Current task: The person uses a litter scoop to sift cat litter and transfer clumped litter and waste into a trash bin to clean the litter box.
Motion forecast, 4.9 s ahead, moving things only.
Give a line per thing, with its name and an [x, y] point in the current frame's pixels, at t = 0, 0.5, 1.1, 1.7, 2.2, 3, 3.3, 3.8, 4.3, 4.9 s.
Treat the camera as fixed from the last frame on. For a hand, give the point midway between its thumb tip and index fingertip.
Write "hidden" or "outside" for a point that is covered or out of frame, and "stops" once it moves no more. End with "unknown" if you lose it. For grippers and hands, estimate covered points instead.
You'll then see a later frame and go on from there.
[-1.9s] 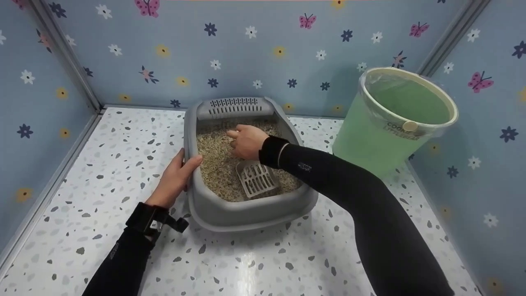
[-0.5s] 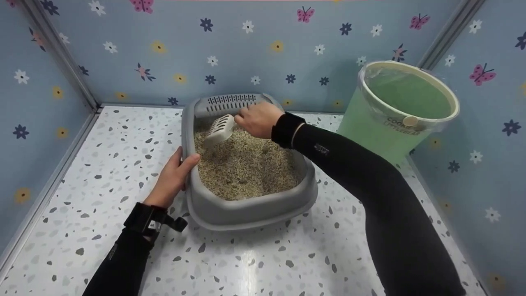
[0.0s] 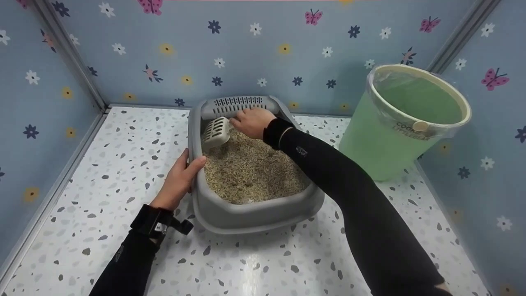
beige slotted litter scoop: [219, 131] [233, 126] [247, 124] [257, 128] [264, 131] [241, 122] [250, 127] [268, 133] [265, 123] [259, 124]
right hand: [228, 121] [246, 120] [262, 127] [269, 125] [280, 120] [258, 129] [267, 124] [284, 128] [281, 128] [270, 128]

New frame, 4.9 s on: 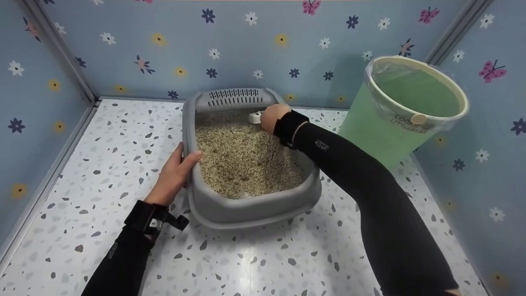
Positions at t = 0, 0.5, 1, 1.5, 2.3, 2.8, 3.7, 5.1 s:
beige slotted litter scoop: [256, 118] [267, 123] [270, 126] [272, 130] [274, 133] [278, 138] [249, 166] [225, 171]
right hand: [266, 122] [283, 114] [279, 111] [279, 119] [277, 121] [278, 118] [257, 152] [238, 165]

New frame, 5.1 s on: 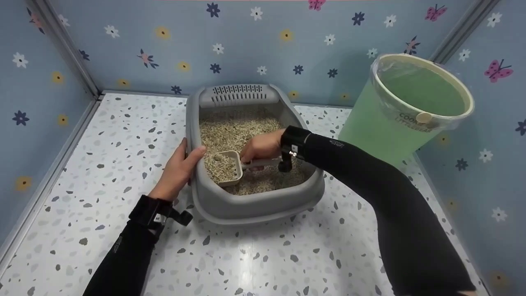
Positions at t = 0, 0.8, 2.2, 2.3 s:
beige slotted litter scoop: [228, 167] [228, 166] [244, 113] [248, 108]
right hand: [241, 161] [242, 161] [258, 121] [260, 118]

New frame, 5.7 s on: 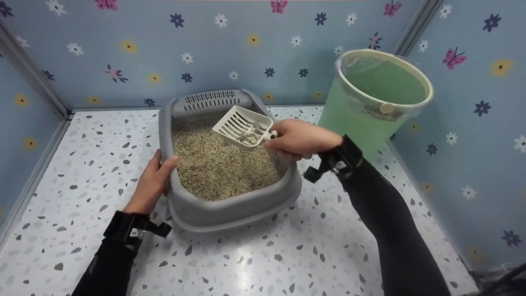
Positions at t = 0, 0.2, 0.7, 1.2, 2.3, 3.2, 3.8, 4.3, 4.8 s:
beige slotted litter scoop: [246, 128] [243, 123] [242, 121] [241, 120] [272, 95] [373, 54] [368, 60] [365, 57] [306, 66]

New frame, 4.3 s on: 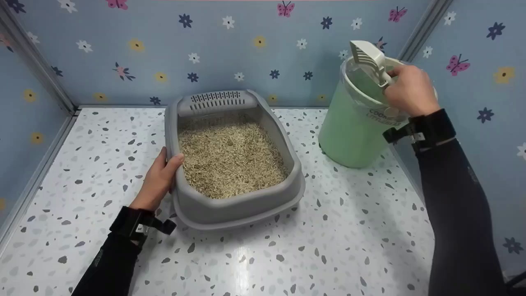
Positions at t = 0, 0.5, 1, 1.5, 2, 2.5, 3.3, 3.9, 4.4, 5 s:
beige slotted litter scoop: [371, 62] [313, 70] [257, 111] [239, 142] hidden hidden [237, 150] stops
left hand: [167, 144] [166, 144] [170, 143] [168, 143] [167, 144] [167, 144] [166, 146] [180, 168] [178, 165] [157, 161]
right hand: [383, 82] [324, 90] [272, 122] [254, 144] unknown

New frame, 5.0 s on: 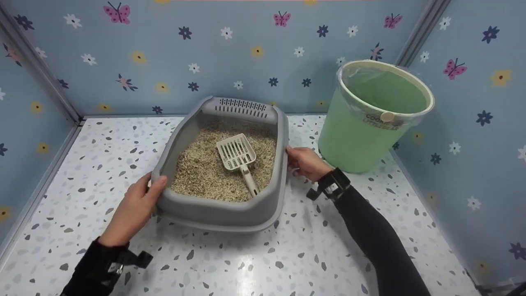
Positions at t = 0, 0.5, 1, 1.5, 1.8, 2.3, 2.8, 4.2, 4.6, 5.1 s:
gray litter box: [225, 164] [221, 164] [216, 164] [216, 162] [217, 159] [217, 158] [219, 155] [220, 150] stops
left hand: [157, 168] [149, 167] [139, 171] [152, 172] [142, 157] [155, 185] [142, 172] [160, 146] [187, 172] [180, 163]
right hand: [278, 151] [277, 152] [287, 145] [292, 147] [292, 163] [298, 149] [299, 157] [284, 182] [296, 150] [295, 171]

